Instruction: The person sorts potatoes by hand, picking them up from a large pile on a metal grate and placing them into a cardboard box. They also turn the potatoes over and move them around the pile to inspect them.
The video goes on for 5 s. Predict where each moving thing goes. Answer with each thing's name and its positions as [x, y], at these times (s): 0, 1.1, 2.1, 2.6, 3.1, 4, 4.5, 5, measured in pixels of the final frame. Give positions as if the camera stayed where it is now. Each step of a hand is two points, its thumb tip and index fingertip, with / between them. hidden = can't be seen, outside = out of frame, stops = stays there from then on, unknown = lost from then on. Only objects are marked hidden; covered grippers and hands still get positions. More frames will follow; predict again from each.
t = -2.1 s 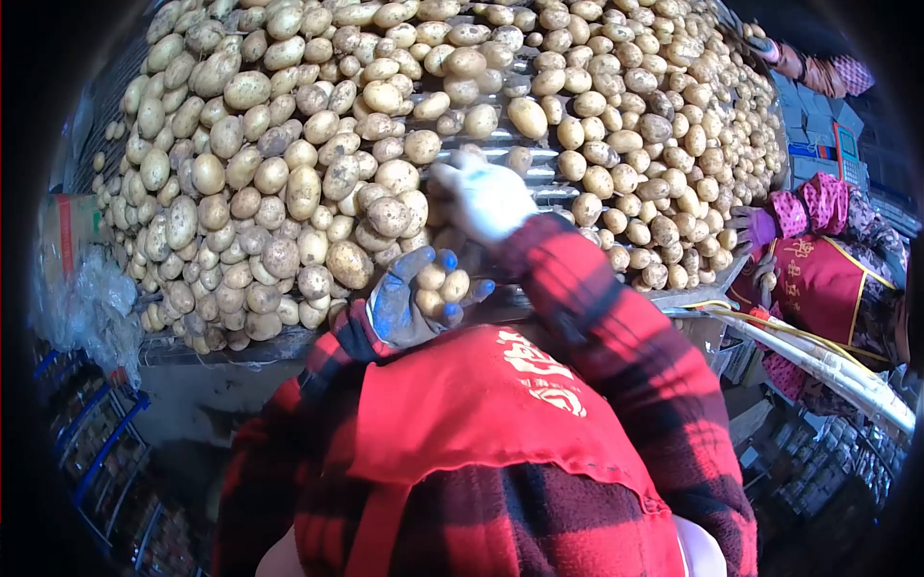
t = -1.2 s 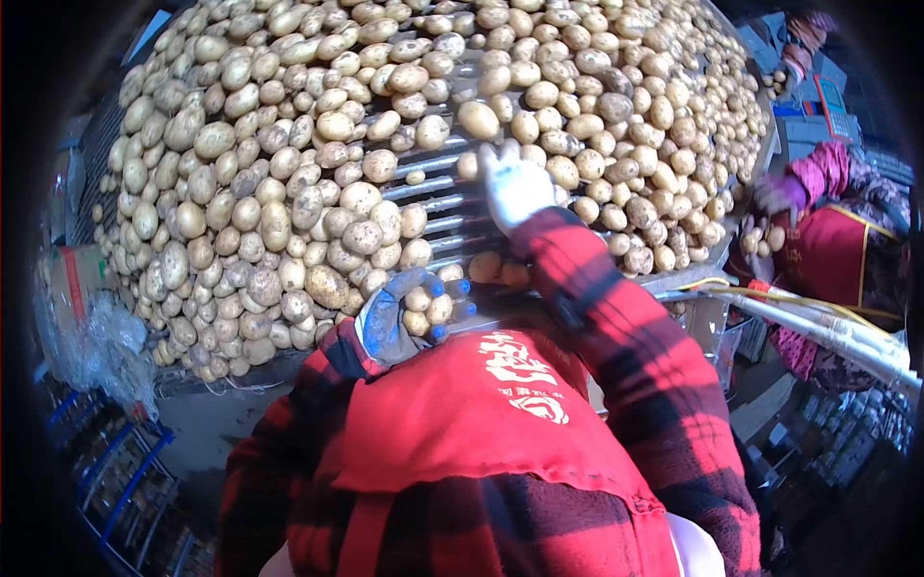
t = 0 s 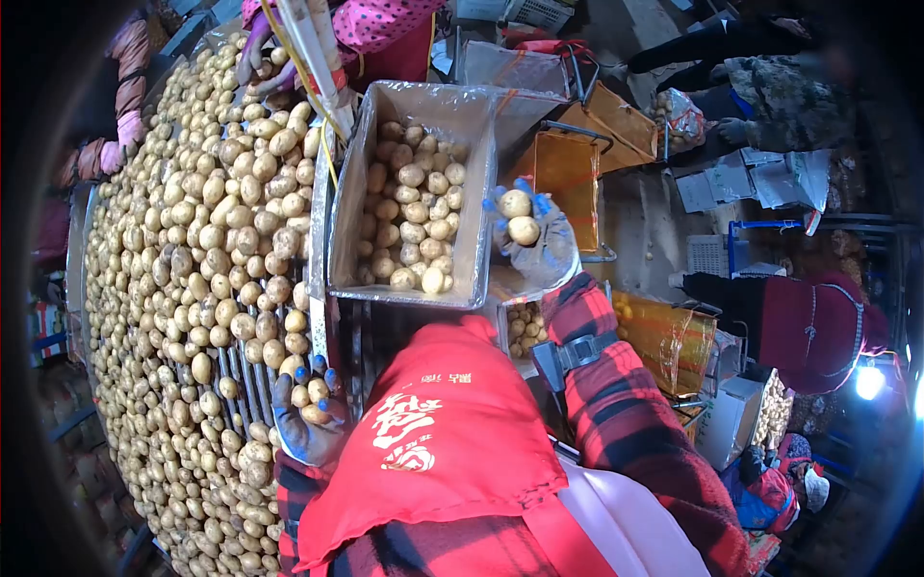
handful of small potatoes: [309, 400] [325, 504] [248, 416] [438, 139] hidden hidden hidden hidden
left hand: [282, 379]/[296, 369] [300, 498]/[308, 492] [252, 429]/[230, 409] [322, 364]/[303, 337] [330, 368]/[304, 340] [268, 426]/[248, 420] stops
right hand: [545, 196]/[523, 185] [230, 385]/[219, 387] [237, 409]/[233, 415] [460, 94]/[450, 119] [312, 223]/[296, 202] [173, 294]/[168, 293] [150, 231]/[136, 235] [181, 357]/[178, 357]

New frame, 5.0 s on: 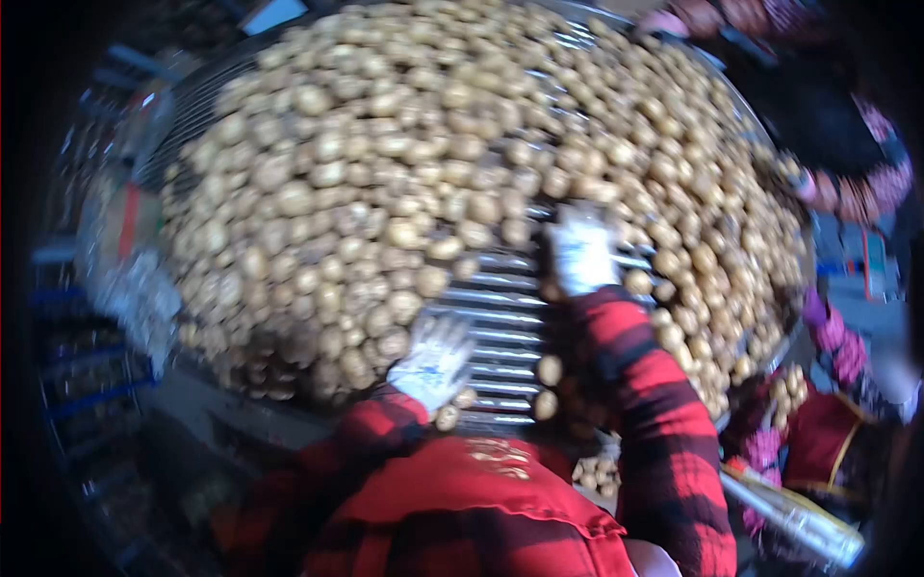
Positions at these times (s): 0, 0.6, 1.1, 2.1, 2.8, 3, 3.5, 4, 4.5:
oval brown potato: hidden hidden hidden hidden hidden hidden [530, 362] [449, 340] hidden
left hand: [467, 373]/[470, 342] [274, 351]/[253, 325] [207, 311]/[205, 298] [552, 321]/[580, 286] [414, 358]/[434, 338] [405, 345]/[418, 323] [435, 371]/[468, 387] [426, 375]/[458, 390] [411, 387]/[435, 397]
right hand: [554, 243]/[552, 232] [428, 406]/[408, 381] [281, 409]/[266, 397] [586, 341]/[618, 317] [499, 362]/[527, 337] [443, 373]/[451, 340] [544, 386]/[543, 358] [555, 337]/[567, 306] [435, 340]/[439, 303]

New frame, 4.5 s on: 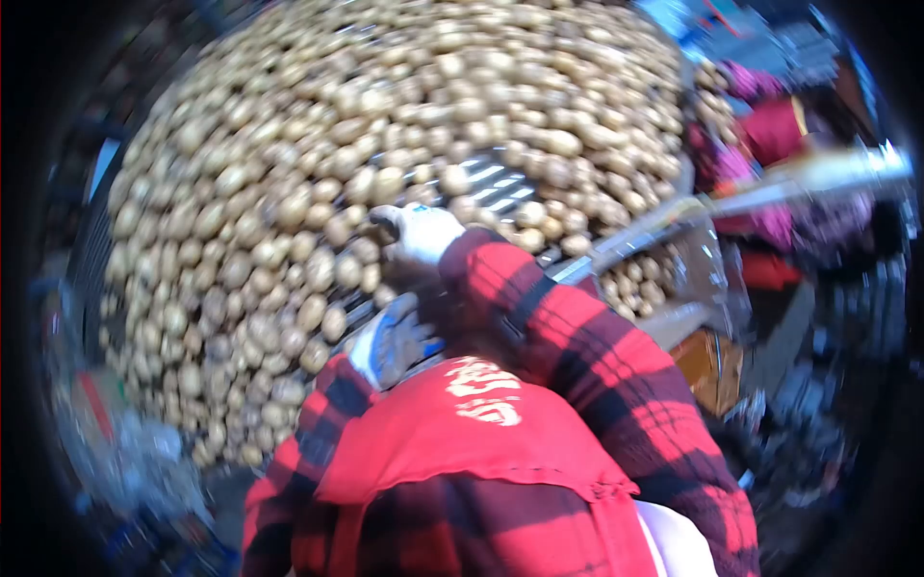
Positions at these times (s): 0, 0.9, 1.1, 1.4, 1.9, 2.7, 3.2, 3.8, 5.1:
pair of large oval potatoes: hidden hidden hidden hidden [357, 290] [321, 371] [312, 307] hidden hidden
large pale oval potato: hidden hidden hidden hidden hidden hidden [394, 230] [413, 320] [640, 258]
left hand: [400, 305]/[427, 300] [441, 309]/[452, 298] [392, 311]/[405, 297] [353, 312]/[376, 297] [319, 291]/[358, 271] [297, 365]/[321, 321] [277, 286]/[308, 263] [402, 298]/[399, 254] [486, 350]/[497, 306]
right hand: [390, 247]/[373, 217] [643, 316]/[660, 295] [469, 308]/[456, 274] [437, 219]/[415, 185] [354, 252]/[358, 234] [315, 285]/[310, 270] [399, 189]/[375, 199] [414, 268]/[378, 286] [668, 273]/[650, 233]

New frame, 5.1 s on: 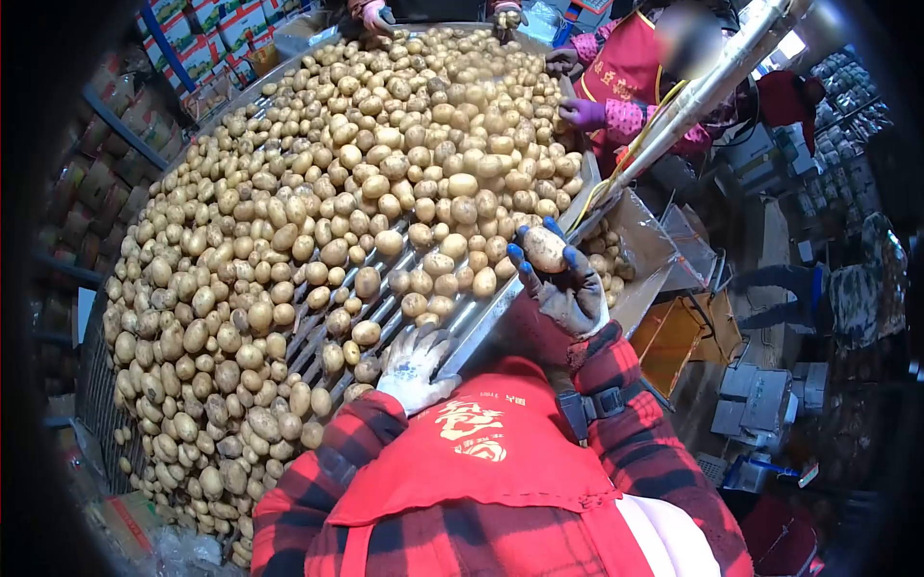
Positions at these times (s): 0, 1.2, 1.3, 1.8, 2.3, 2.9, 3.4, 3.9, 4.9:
left hand: [454, 384]/[450, 342] [452, 373]/[450, 340] [452, 372]/[451, 339] [442, 365]/[446, 341] [436, 349]/[442, 336] [397, 316]/[399, 300] [393, 305]/[375, 275] [406, 321]/[397, 291] [402, 325]/[393, 300]
right hand: [573, 250]/[546, 225] [490, 281]/[487, 255] [490, 273]/[489, 243] [453, 197]/[438, 182] [404, 157]/[387, 131] [373, 260]/[367, 245] [431, 266]/[413, 237] [369, 193]/[348, 179] [365, 252]/[358, 248]

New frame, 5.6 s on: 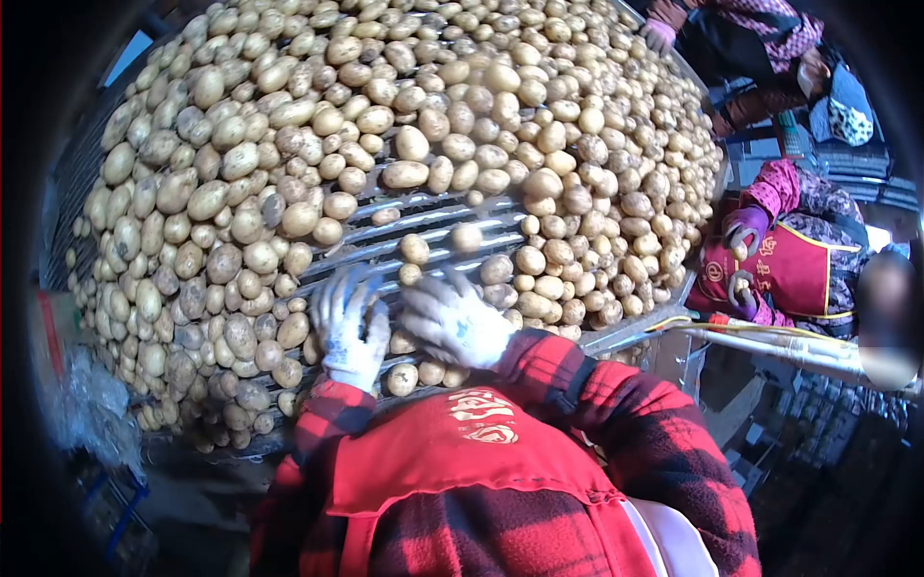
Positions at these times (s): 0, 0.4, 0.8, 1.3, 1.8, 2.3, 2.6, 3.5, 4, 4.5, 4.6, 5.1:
handful of small potatoes: hidden hidden hidden hidden [372, 348] [398, 339] [415, 332] [401, 307] [370, 317] [321, 298] [322, 295] [313, 300]
left hand: [378, 309]/[369, 280] [467, 291]/[462, 263] [407, 295]/[409, 268] [391, 310]/[397, 288] [337, 313]/[355, 297] [374, 305]/[387, 284] [412, 316]/[427, 296] [384, 281]/[409, 285] [363, 289]/[372, 281] [296, 284]/[317, 264] [296, 279]/[320, 260] [284, 284]/[295, 280]
right hand: [437, 337]/[414, 310] [468, 378]/[444, 367] [512, 254]/[496, 233] [463, 231]/[452, 201] [484, 171]/[468, 144] [411, 322]/[390, 293] [511, 254]/[511, 246] [444, 260]/[436, 227] [347, 218]/[337, 183] [382, 161]/[387, 141] [386, 150]/[386, 141] [297, 187]/[287, 176]

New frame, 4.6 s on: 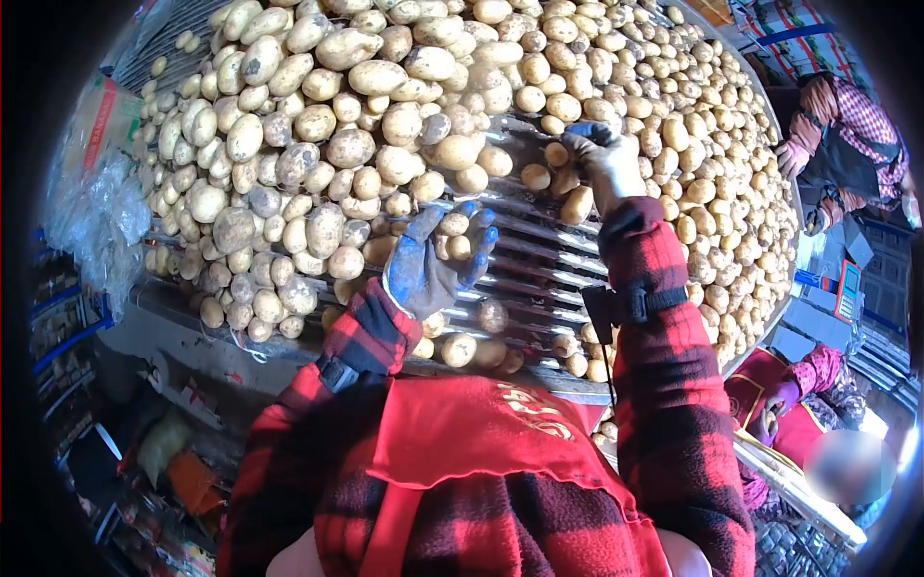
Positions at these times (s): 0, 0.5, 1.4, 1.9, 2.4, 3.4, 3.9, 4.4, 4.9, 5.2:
handful of small potatoes: [453, 237] [444, 236] [497, 287] [486, 300] [502, 307] [574, 373] [666, 419] [685, 498] hidden hidden
left hand: [434, 207]/[469, 202] [419, 204]/[437, 207] [492, 252]/[526, 257] [474, 268]/[513, 268] [492, 272]/[526, 275] [585, 389]/[613, 338] [628, 295]/[632, 264] [594, 255]/[611, 234] [658, 460]/[686, 453] [626, 422]/[644, 412]
right hand: [568, 141]/[569, 133] [470, 122]/[462, 106] [619, 301]/[639, 270] [630, 308]/[640, 290] [633, 268]/[643, 260] [613, 348]/[587, 328] [691, 426]/[688, 397] [690, 507]/[692, 498] [674, 453]/[678, 435] [689, 494]/[687, 482]

